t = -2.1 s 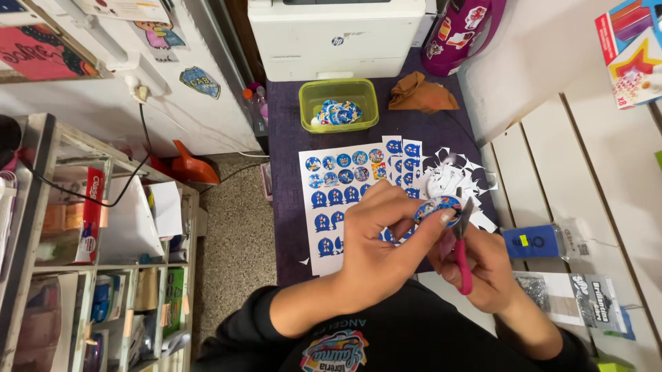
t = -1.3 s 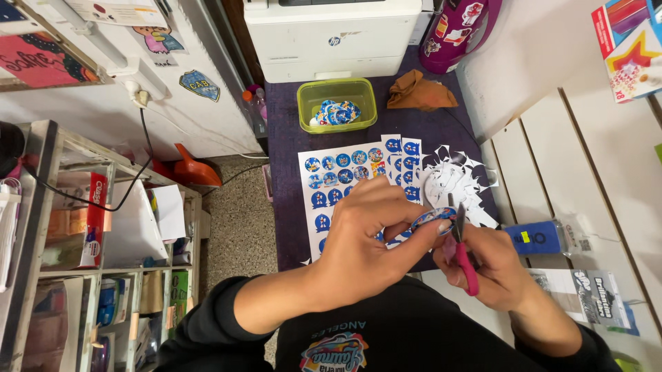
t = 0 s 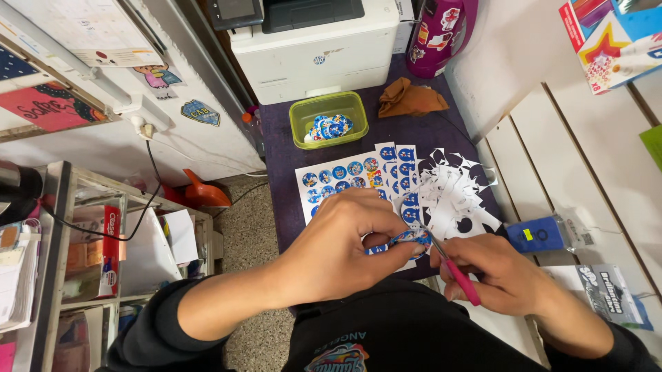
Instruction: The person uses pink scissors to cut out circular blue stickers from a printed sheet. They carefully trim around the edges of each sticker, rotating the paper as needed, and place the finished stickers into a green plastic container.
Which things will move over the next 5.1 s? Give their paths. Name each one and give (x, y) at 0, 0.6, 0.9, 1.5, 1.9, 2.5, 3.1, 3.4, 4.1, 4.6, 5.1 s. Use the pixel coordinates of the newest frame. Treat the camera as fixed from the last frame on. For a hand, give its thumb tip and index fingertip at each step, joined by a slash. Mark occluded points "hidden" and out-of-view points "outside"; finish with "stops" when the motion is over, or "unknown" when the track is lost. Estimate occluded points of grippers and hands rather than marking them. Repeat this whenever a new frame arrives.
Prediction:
pink-handled scissors: (449, 262) (471, 231) (456, 192) (461, 207) (447, 222) (426, 216) (391, 205) (376, 206) (424, 285) (446, 290) (457, 290)
round blue sticker: (414, 238) (447, 195) (442, 159) hidden hidden hidden hidden hidden hidden hidden hidden
square orange and red sticker: hidden hidden hidden hidden hidden (354, 230) (355, 216) (350, 230) (359, 273) (385, 279) (399, 278)
left hand: (421, 244)/(380, 255) (456, 209)/(399, 190) (444, 171)/(437, 166) (334, 125)/(329, 127) (355, 230)/(342, 206) (348, 233)/(348, 237) (321, 215)/(325, 210) (358, 229)/(355, 228) (374, 271)/(359, 296) (400, 279)/(389, 302) (416, 277)/(403, 304)
right hand: (442, 293)/(436, 265) (462, 251)/(464, 250) (447, 202)/(441, 205) (455, 216)/(449, 219) (439, 234)/(436, 230) (417, 232)/(413, 231) (370, 220)/(377, 199) (366, 221)/(367, 201) (421, 324)/(405, 289) (445, 327)/(430, 295) (458, 329)/(440, 294)

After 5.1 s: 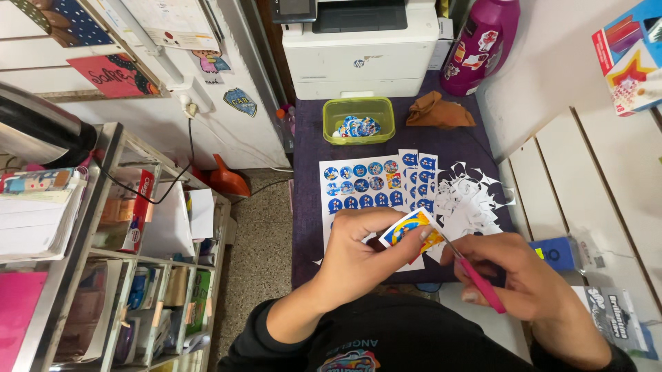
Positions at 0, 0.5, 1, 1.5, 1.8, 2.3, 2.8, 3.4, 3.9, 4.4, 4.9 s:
pink-handled scissors: (463, 263) (465, 263) (464, 261) (465, 264) (466, 266) (468, 259) (469, 232) (470, 201) (466, 209) (492, 197) (437, 239)
square orange and red sticker: (413, 231) (415, 231) (415, 231) (417, 234) (422, 245) (432, 241) (443, 207) (428, 209) (418, 224) (409, 208) (402, 195)
left hand: (428, 232)/(413, 256) (430, 230)/(411, 257) (431, 228)/(411, 255) (434, 233)/(416, 258) (440, 240)/(417, 260) (448, 238)/(435, 252) (457, 207)/(460, 208) (438, 222)/(438, 203) (425, 241)/(423, 177) (422, 222)/(418, 221) (416, 206)/(415, 202)
right hand: (460, 295)/(447, 268) (462, 294)/(449, 267) (462, 292)/(449, 269) (461, 295)/(452, 263) (461, 297)/(451, 271) (463, 291)/(457, 259) (460, 251)/(457, 247) (441, 214)/(455, 193) (432, 223)/(447, 201) (455, 210)/(462, 200) (428, 261)/(424, 249)

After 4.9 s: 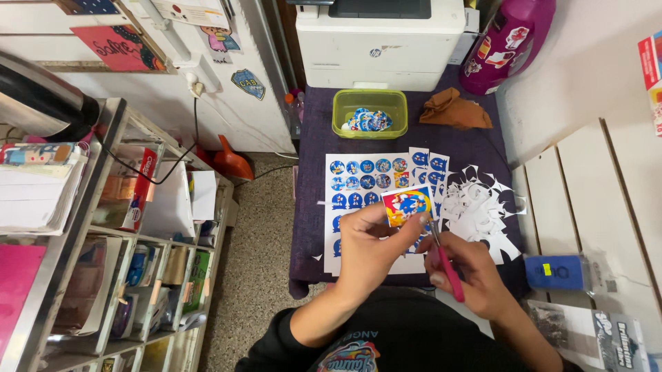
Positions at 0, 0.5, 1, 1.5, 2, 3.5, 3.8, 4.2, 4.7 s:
pink-handled scissors: (442, 252) (446, 255) (448, 256) (448, 256) (448, 257) (444, 252) (446, 253) (458, 254) (453, 221)
square orange and red sticker: (409, 206) (415, 212) (417, 215) (416, 213) (416, 214) (415, 218) (417, 220) (436, 225) (437, 196)
left hand: (423, 219)/(422, 214) (428, 224)/(426, 217) (429, 228)/(426, 225) (431, 227)/(426, 228) (430, 225)/(427, 230) (425, 216)/(410, 238) (428, 217)/(416, 235) (446, 225)/(444, 231) (445, 199)/(441, 196)
right hand: (430, 276)/(426, 261) (433, 276)/(439, 272) (436, 278)/(439, 274) (436, 279)/(437, 274) (433, 280)/(437, 276) (434, 272)/(428, 261) (435, 274)/(431, 262) (445, 275)/(442, 263) (443, 225)/(440, 227)

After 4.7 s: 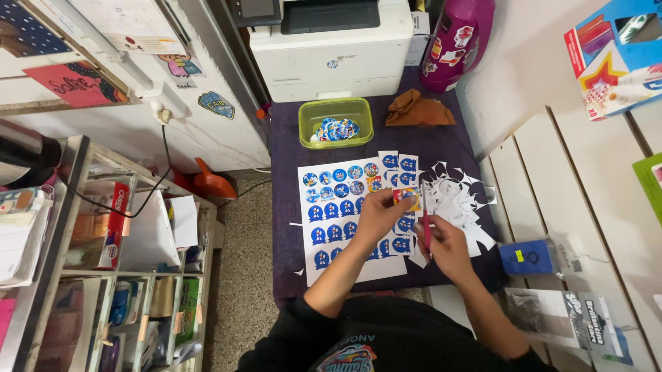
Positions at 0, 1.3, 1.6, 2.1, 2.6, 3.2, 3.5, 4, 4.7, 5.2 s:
pink-handled scissors: (425, 221) (401, 277) (396, 287) (396, 290) (402, 286) (406, 282) (406, 279) (406, 279) (423, 272) (422, 231)
square orange and red sticker: (407, 198) (342, 243) (352, 253) (352, 256) (357, 253) (359, 252) (360, 249) (368, 253) (393, 244) (398, 203)
left hand: (414, 201)/(410, 198) (356, 260)/(357, 249) (368, 267)/(367, 259) (368, 267)/(358, 275) (371, 261)/(352, 279) (375, 261)/(349, 284) (372, 259)/(360, 276) (379, 266)/(373, 271) (402, 256)/(382, 269) (404, 213)/(402, 207)
right hand: (416, 226)/(414, 228) (392, 307)/(391, 290) (385, 316)/(382, 294) (388, 318)/(386, 304) (393, 314)/(397, 306) (396, 307)/(403, 303) (399, 306)/(387, 281) (396, 303)/(395, 297) (412, 295)/(413, 291) (414, 233)/(413, 234)

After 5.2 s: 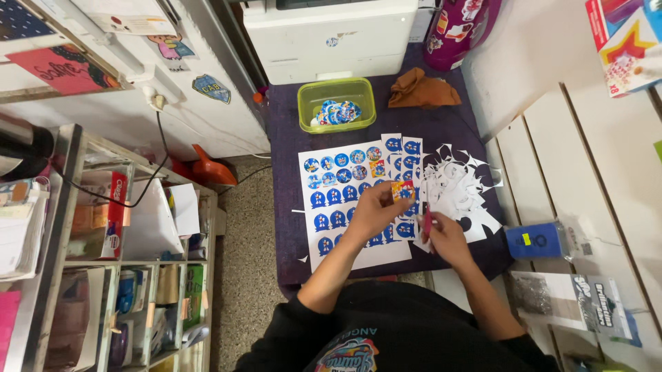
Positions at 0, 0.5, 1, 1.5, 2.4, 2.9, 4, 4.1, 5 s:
pink-handled scissors: (427, 217) (436, 247) (419, 280) (418, 281) (412, 226) (406, 248) (405, 245) (410, 244) (463, 229)
square orange and red sticker: (403, 190) (385, 248) (379, 281) (378, 284) (345, 214) (327, 121) stops
left hand: (409, 200)/(407, 194) (386, 252)/(362, 271) (377, 284)/(368, 296) (375, 286)/(375, 297) (351, 227)/(348, 241) (319, 136)/(323, 139) (303, 228)/(295, 219) (302, 220)/(291, 205) (404, 203)/(389, 192)
right hand: (419, 219)/(418, 220) (433, 278)/(425, 251) (423, 311)/(408, 276) (426, 309)/(411, 276) (413, 225)/(396, 239) (403, 252)/(388, 260) (400, 249)/(387, 255) (405, 248)/(391, 253) (457, 232)/(443, 237)

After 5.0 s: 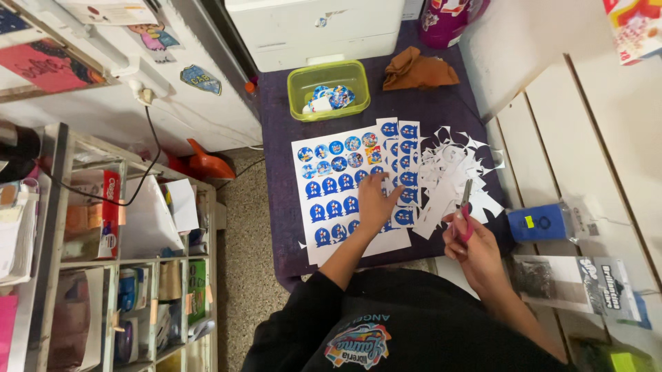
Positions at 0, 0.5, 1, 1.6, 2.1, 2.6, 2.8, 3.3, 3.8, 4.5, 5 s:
pink-handled scissors: (464, 210) (480, 215) (474, 213) (468, 189) (476, 144) (439, 182) (392, 232) (379, 236) (383, 225) (392, 225) (399, 223)
strip of blue stickers: (408, 179) (389, 168) (366, 182) (363, 181) (358, 176) (292, 193) (270, 202) (296, 208) (300, 202) (317, 202) (336, 201)
strip of blue stickers: (391, 164) (384, 150) (360, 159) (318, 176) stops
strip of blue stickers: (409, 132) (404, 130) (388, 132) stops
left hand: (403, 186)/(387, 175) (390, 185)/(376, 163) (354, 184)/(334, 160) (331, 193)/(332, 167) (322, 195)/(319, 173) (328, 185)/(341, 211) (311, 192)/(328, 222) (337, 205)/(348, 230) (341, 197)/(349, 228) (357, 201)/(360, 236) (374, 203)/(374, 235)
right hand: (458, 212)/(443, 219) (472, 219)/(458, 224) (465, 218)/(452, 223) (454, 196)/(450, 188) (432, 154)/(458, 137) (419, 205)/(414, 186) (379, 262)/(370, 238) (369, 264)/(371, 256) (374, 251)/(369, 238) (379, 248)/(374, 232) (387, 244)/(387, 243)

